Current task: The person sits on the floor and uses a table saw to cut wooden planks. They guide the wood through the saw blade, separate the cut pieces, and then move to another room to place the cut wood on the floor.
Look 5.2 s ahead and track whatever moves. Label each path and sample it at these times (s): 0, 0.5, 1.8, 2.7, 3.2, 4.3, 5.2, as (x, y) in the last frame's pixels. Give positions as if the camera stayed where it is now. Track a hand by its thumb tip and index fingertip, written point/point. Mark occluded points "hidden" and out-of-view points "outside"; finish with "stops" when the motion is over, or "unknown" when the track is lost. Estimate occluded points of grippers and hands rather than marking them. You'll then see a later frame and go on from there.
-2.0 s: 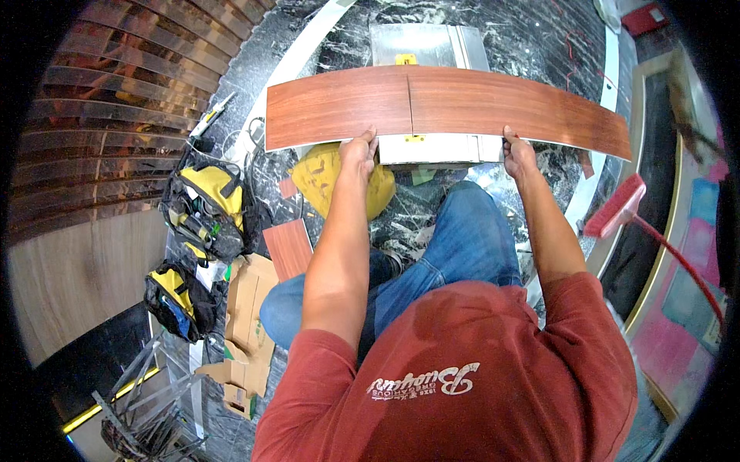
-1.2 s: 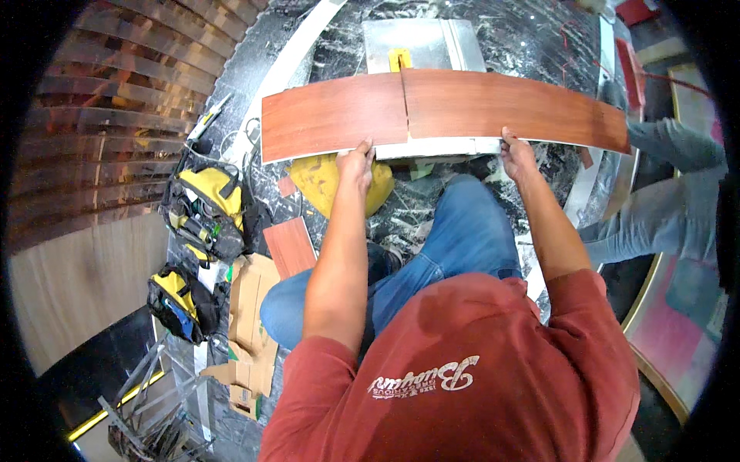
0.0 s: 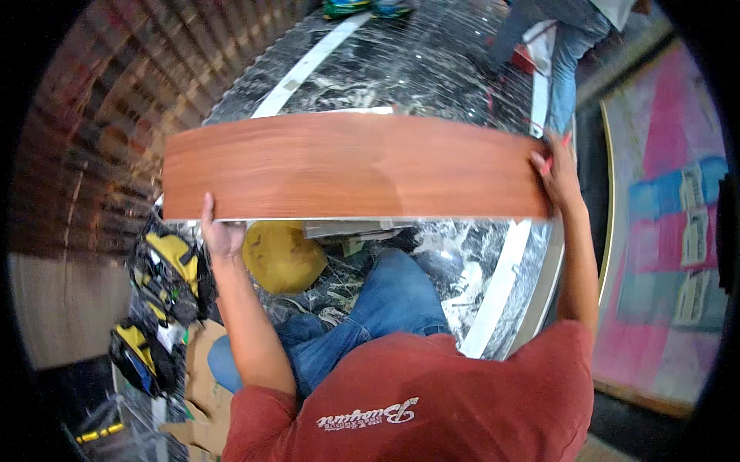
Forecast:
long wood-grain plank: (356, 165) (371, 179) (317, 103) (315, 131) (317, 139) stops
red pencil: (550, 158) hidden (349, 129) (346, 132) (347, 134) (345, 134) (348, 140)
left hand: (206, 193)/(222, 176) (389, 209)/(384, 202) (311, 137)/(296, 140) (308, 138)/(292, 144) (307, 140)/(288, 144) (308, 141)/(291, 145) (308, 146)/(292, 150)
right hand: (537, 154)/(548, 133) (481, 229)/(488, 239) (342, 132)/(340, 123) (339, 132)/(336, 127) (339, 134)/(339, 128) (340, 133)/(336, 132) (341, 146)/(340, 134)

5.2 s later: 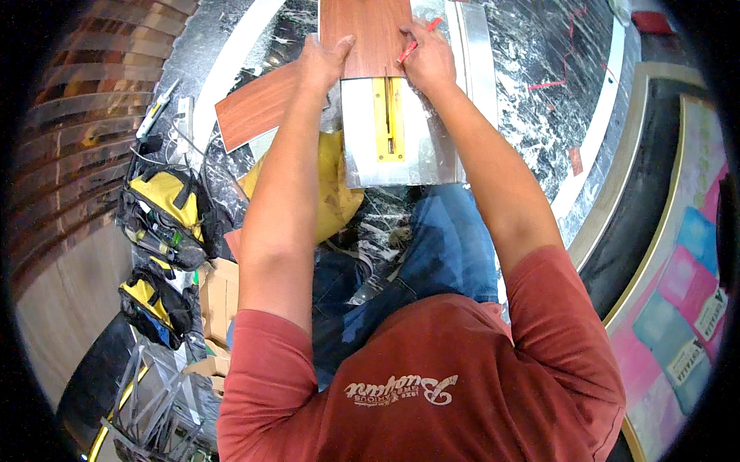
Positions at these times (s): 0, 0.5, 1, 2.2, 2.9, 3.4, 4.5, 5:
long wood-grain plank: (365, 29) (366, 31) (365, 33) (368, 34) (367, 28) (367, 74) (366, 54) (366, 60)
red pencil: (420, 39) (420, 46) (418, 54) (420, 86) (415, 99) (416, 88) (422, 110) (423, 129)
left hand: (352, 40)/(324, 44) (357, 46)/(325, 48) (352, 52)/(321, 52) (354, 79)/(335, 77) (353, 90)/(327, 83) (347, 82)/(320, 77) (355, 103)/(334, 87) (357, 124)/(334, 107)
right hand: (408, 46)/(407, 29) (410, 46)/(408, 35) (407, 59)/(406, 40) (412, 91)/(411, 70) (410, 101)/(409, 82) (404, 107)/(409, 80) (415, 116)/(415, 88) (417, 135)/(415, 108)

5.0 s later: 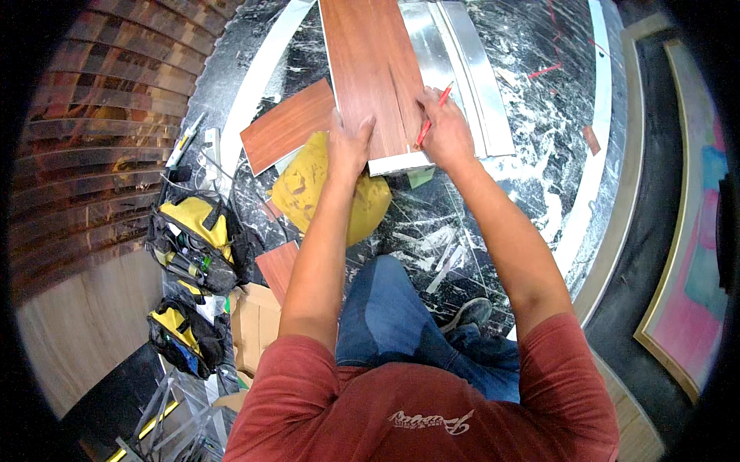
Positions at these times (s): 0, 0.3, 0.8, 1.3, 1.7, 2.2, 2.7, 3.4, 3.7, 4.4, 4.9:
long wood-grain plank: (370, 60) (371, 66) (371, 78) (370, 71) (375, 82) (374, 97) (378, 95) (384, 113) (381, 118) (387, 130) (388, 127)
red pencil: (434, 114) (437, 126) (442, 148) (441, 154) (446, 167) (451, 188) (453, 196) (461, 225) (461, 230) (465, 249) (452, 202)
left hand: (372, 118)/(349, 108) (373, 129)/(350, 118) (377, 151)/(354, 138) (360, 93)/(343, 85) (364, 97)/(343, 86) (371, 114)/(349, 100) (363, 92)/(345, 82) (370, 113)/(349, 102) (363, 105)/(345, 95) stops
right hand: (430, 122)/(422, 96) (433, 132)/(425, 106) (434, 149)/(429, 130) (432, 162)/(429, 134) (437, 174)/(434, 146) (444, 186)/(438, 167) (441, 195)/(439, 176) (449, 217)/(444, 206) (447, 222)/(444, 211) (450, 238)/(452, 224) (432, 196)/(432, 190)

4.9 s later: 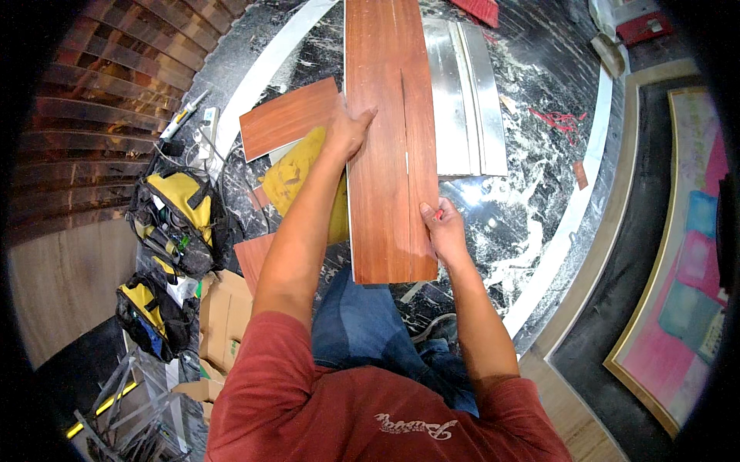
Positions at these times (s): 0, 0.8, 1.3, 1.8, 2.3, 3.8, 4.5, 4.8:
long wood-grain plank: (388, 133) (389, 144) (387, 154) (385, 161) (387, 161) (388, 179) (386, 192) (383, 199)
red pencil: (439, 214) (440, 238) (441, 252) (439, 262) (442, 248) hidden (438, 281) (434, 293)
left hand: (373, 111)/(351, 98) (373, 126)/(355, 112) (374, 119)/(355, 107) (371, 111)/(356, 99) (377, 104)/(361, 94) (377, 130)/(361, 119) (377, 155)/(359, 142) (377, 167)/(358, 154)
right hand: (421, 205)/(421, 200) (423, 232)/(423, 230) (424, 246)/(423, 242) (422, 257)/(421, 252) (414, 244)/(418, 231) (411, 257)/(419, 243) (411, 280)/(419, 264) (411, 292)/(419, 275)

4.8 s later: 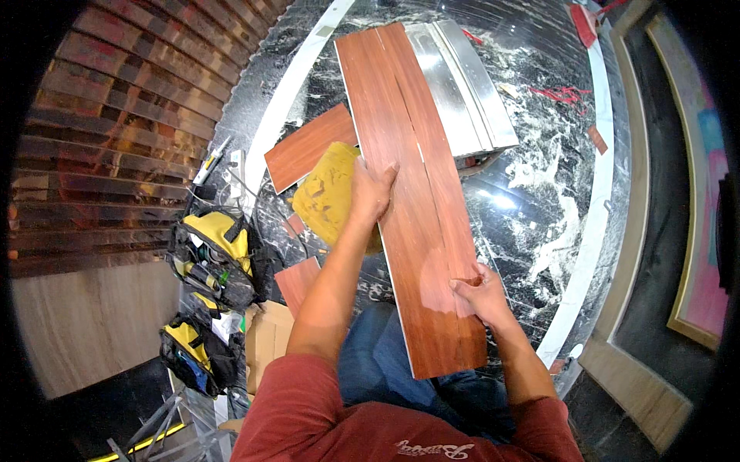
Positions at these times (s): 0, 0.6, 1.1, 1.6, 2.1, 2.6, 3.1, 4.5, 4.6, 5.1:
long wood-grain plank: (407, 194) (409, 202) (412, 213) (411, 220) (412, 229) (413, 235) (413, 243) (416, 254) (406, 245) (296, 248)
narrow plank strip: hidden hidden hidden hidden hidden hidden hidden (458, 233) (460, 231) (545, 145)
red pencil: (476, 281) (473, 294) (477, 309) (477, 319) (478, 333) (478, 341) (481, 348) (483, 355) (491, 345) (465, 280)
left hand: (395, 165)/(377, 159) (390, 145)/(371, 142) (395, 160)/(375, 156) (399, 172)/(378, 166) (401, 185)/(382, 179) (402, 194)/(382, 188) (404, 202)/(383, 193) (402, 207)/(386, 199) (386, 194)/(378, 189) (225, 224)/(236, 208)
right hand: (453, 282)/(458, 267) (455, 295)/(466, 282) (457, 310)/(466, 296) (460, 321)/(468, 308) (460, 335)/(471, 320) (461, 343)/(469, 326) (461, 348)/(469, 332) (463, 356)/(470, 341) (469, 344)/(476, 332) (448, 286)/(463, 252)

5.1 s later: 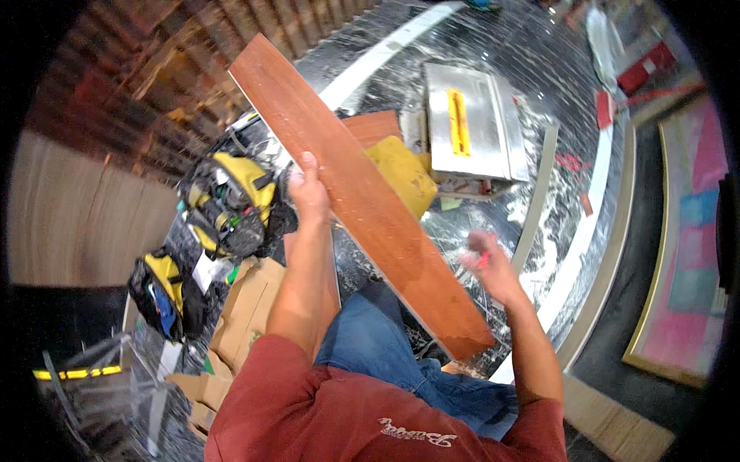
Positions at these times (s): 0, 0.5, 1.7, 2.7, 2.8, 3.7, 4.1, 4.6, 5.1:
long wood-grain plank: (358, 196) (414, 238) (431, 73) (434, 86) (435, 87) (437, 91) stops
red pencil: (481, 259) (518, 230) (513, 181) stops
left hand: (308, 153)/(316, 147) (240, 253)/(235, 225) (429, 82)/(419, 81) (441, 75)/(425, 76) (441, 76)/(425, 76) (442, 74)/(432, 74) stops
right hand: (469, 258)/(483, 239) (499, 236)/(509, 232) (507, 169)/(514, 176) (509, 167)/(518, 172) stops

